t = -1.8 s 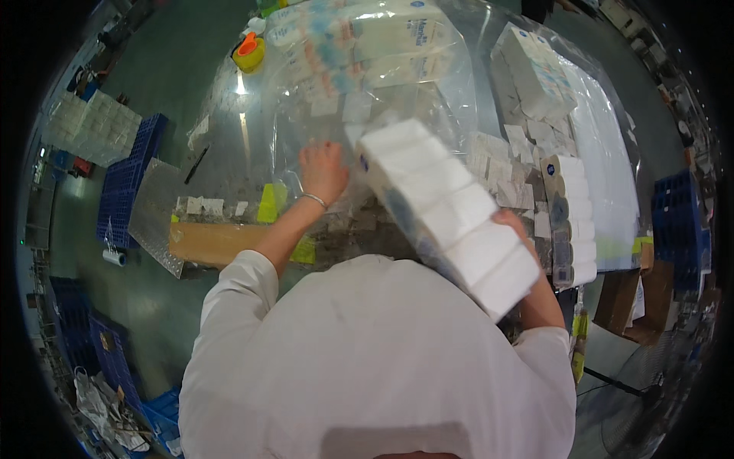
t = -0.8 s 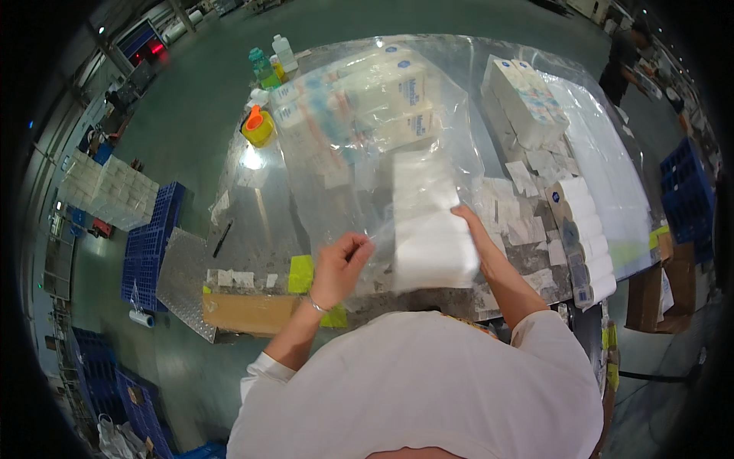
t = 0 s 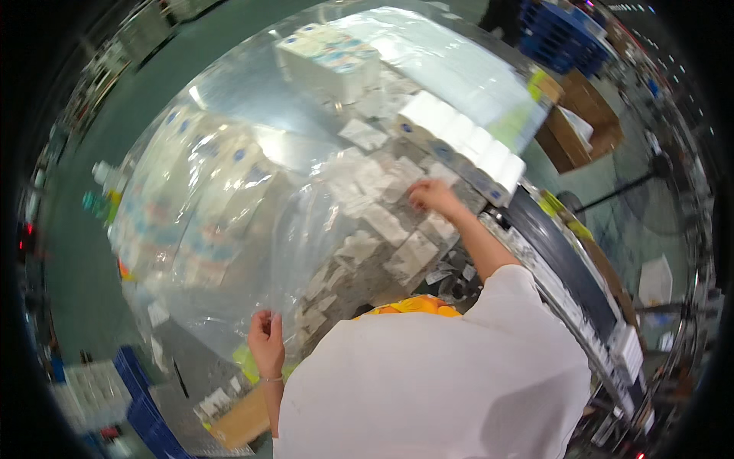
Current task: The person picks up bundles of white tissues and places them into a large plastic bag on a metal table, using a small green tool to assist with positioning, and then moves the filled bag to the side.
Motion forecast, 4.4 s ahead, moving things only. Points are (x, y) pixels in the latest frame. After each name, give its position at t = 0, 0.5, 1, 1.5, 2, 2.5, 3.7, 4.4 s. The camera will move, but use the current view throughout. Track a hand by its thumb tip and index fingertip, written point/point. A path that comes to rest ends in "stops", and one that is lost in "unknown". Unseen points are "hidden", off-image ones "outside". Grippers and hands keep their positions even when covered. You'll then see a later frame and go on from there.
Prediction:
large clear plastic bag: (224, 229) (229, 222) (229, 222) (229, 222) (229, 222) (229, 222) (214, 222) (210, 216)
white tissue pack: (462, 143) (446, 167) (433, 181) (465, 183) (466, 190) (449, 215) (256, 222) (181, 202)
left hand: (278, 315)/(276, 318) (374, 242)/(369, 235) (406, 187)/(416, 198) (436, 222)/(426, 197) (440, 247)/(421, 189) (367, 145)/(357, 122) (235, 358)/(227, 355) (268, 343)/(268, 339)
right hand: (417, 194)/(415, 191) (456, 184)/(465, 173) (448, 192)/(438, 196) (489, 202)/(465, 192) (502, 251)/(481, 194) (513, 268)/(478, 207) (271, 191)/(281, 180) (204, 253)/(189, 222)

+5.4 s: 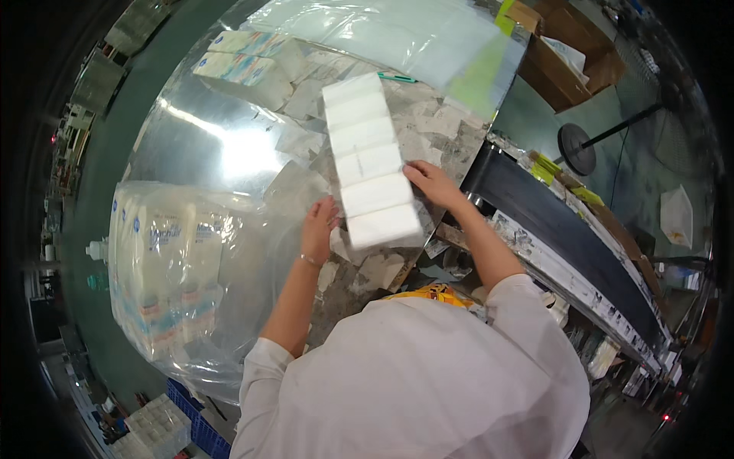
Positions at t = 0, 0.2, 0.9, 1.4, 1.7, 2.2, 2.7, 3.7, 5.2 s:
large clear plastic bag: (206, 275) (206, 275) (206, 275) (206, 275) (206, 275) (206, 275) (191, 278) (212, 278) (194, 299)
white tissue pack: (370, 163) (374, 159) (357, 309) (337, 357) (358, 293) (306, 367) (214, 301) (223, 284) (223, 284)
white tissue pack: (239, 78) (239, 78) (239, 78) (239, 78) (239, 78) (239, 78) (239, 78) (229, 75) (338, 261)
left hand: (331, 202)/(333, 198) (339, 193)/(352, 192) (351, 270)/(359, 236) (359, 332)/(339, 258) (290, 349)/(266, 339) (259, 417)/(247, 428) (253, 398)/(249, 397) (285, 363)/(291, 361) (331, 320)/(330, 269)
right hand: (408, 168)/(408, 170) (407, 172)/(407, 165) (422, 258)/(409, 206) (424, 301)/(420, 192) (458, 281)/(439, 215) (350, 303)/(340, 286) (217, 310)/(226, 261) (245, 92)/(258, 59) (407, 327)/(400, 231)

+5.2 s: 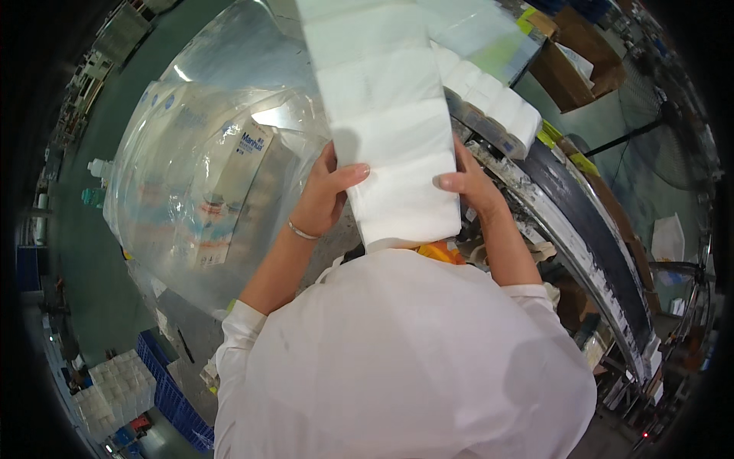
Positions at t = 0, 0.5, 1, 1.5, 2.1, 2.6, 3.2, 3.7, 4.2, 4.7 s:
large clear plastic bag: (206, 189) (206, 189) (206, 189) (176, 202) (172, 203) (193, 186) (201, 190) stops
white tissue pack: (384, 115) (382, 89) (425, 199) (309, 178) (180, 187) (186, 176) stops
white tissue pack: (487, 101) (487, 101) (487, 101) (487, 101) (487, 101) (487, 101) (441, 52) (410, 67) (401, 65) (368, 104)
left hand: (365, 171)/(365, 142) (362, 137)/(352, 107) (261, 301)/(233, 301) (218, 298)/(212, 299) (227, 303)/(222, 302) (232, 299)/(231, 297) (325, 212)/(322, 199) (359, 138)/(372, 141) (372, 137)/(380, 136) (356, 175)/(356, 164)
right hand: (438, 187)/(431, 125) (460, 171)/(438, 103) (513, 200)/(486, 180) (355, 148)/(356, 148) (209, 206)/(206, 201) (264, 182)/(251, 166) (465, 84)/(481, 78) (426, 125)/(424, 124) (435, 138)/(421, 149) (439, 155)/(417, 160)

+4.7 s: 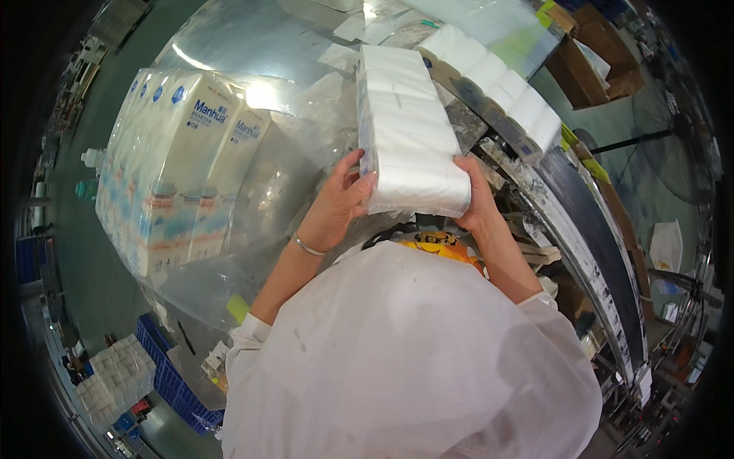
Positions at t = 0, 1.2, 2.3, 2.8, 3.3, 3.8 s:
white tissue pack: (409, 132) (405, 139) (341, 78) (331, 73) (419, 46) (443, 69)
left hand: (368, 175)/(366, 159) (341, 183)/(352, 182) (276, 151)/(317, 124) (280, 152)/(312, 119) (381, 203)/(313, 78) (420, 242)/(390, 173)
right hand: (457, 157)/(431, 156) (448, 159)/(428, 158) (413, 234)/(426, 155) (431, 211)/(439, 152) (444, 147)/(427, 93) (501, 127)/(491, 117)

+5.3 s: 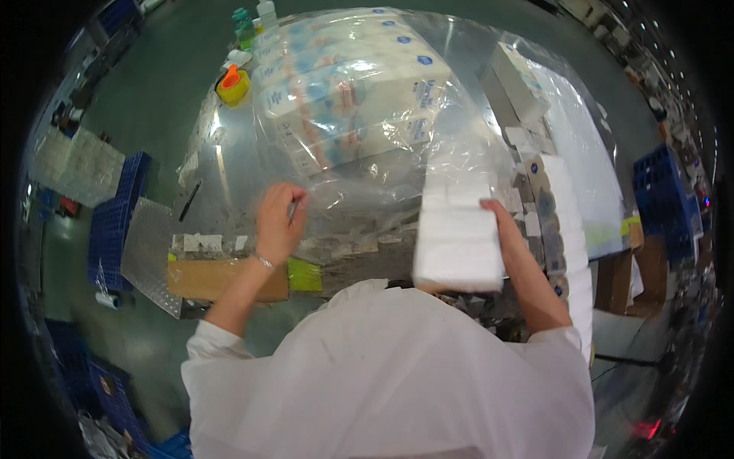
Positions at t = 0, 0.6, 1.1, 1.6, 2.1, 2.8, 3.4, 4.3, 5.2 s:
large clear plastic bag: (361, 120) (350, 128) (346, 120) (346, 120) (346, 120) (346, 120) (346, 120) (362, 116) (358, 120)
white tissue pack: (461, 207) (382, 155) stops
white tissue pack: (553, 207) (553, 207) (555, 164) (484, 191) (490, 211) (548, 232) (545, 240) (466, 197) (359, 126)
white tissue pack: (576, 304) (576, 304) (576, 304) (576, 304) (576, 304) (576, 304) (576, 304) (576, 304) (554, 237)
left hand: (304, 199)/(300, 196) (303, 224)/(299, 232) (442, 221)/(437, 219) (436, 197)/(439, 202) (464, 199)/(467, 216) (543, 204)/(512, 190) (470, 230)/(485, 186) (320, 193)/(320, 185) (313, 208)/(309, 208)
right hand: (485, 200)/(470, 206) (466, 193)/(462, 189) (541, 172)/(560, 182) (496, 215)/(491, 218) (491, 250)/(474, 247) (572, 251)/(548, 233) (580, 273)/(558, 252) (501, 202)/(503, 185) (554, 250)/(560, 254)

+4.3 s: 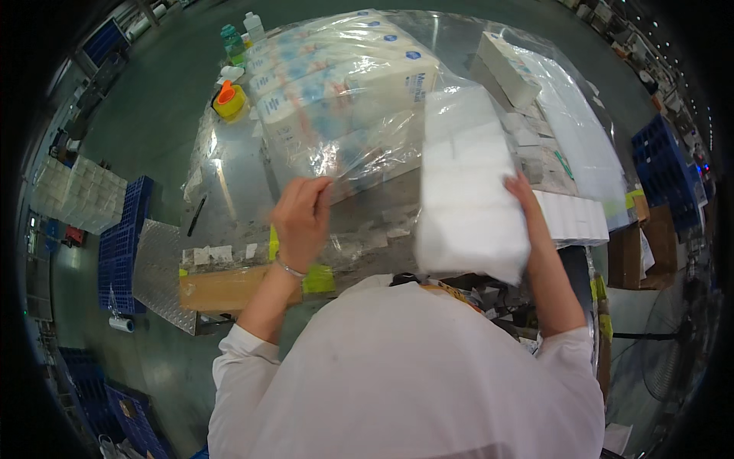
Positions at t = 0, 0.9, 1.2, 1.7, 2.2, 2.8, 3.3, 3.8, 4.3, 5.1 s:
large clear plastic bag: (361, 115) (357, 119) (383, 110) (362, 105) (363, 101) (325, 215) (244, 452) outside (108, 377) (88, 263)
white tissue pack: (470, 184) (359, 126) (359, 126) hidden hidden hidden hidden hidden hidden hidden
white tissue pack: (571, 218) (566, 216) (559, 225) (525, 158) (525, 158) hidden hidden hidden hidden hidden
left hand: (326, 188)/(326, 179) (322, 207)/(317, 208) (345, 183)/(331, 175) (326, 185)/(312, 176) (318, 194)/(316, 193) (289, 338)/(288, 336) outside outside (165, 455)/(167, 454) (90, 290)/(92, 291)
right hand: (503, 182)/(505, 167) (563, 231)/(569, 235) (576, 225)/(589, 244) (467, 164)/(481, 129) (462, 168)/(465, 166) (424, 209)/(430, 217) (194, 299)/(215, 298) (176, 395)/(173, 395) (124, 322)/(121, 323) (100, 204)/(98, 208)

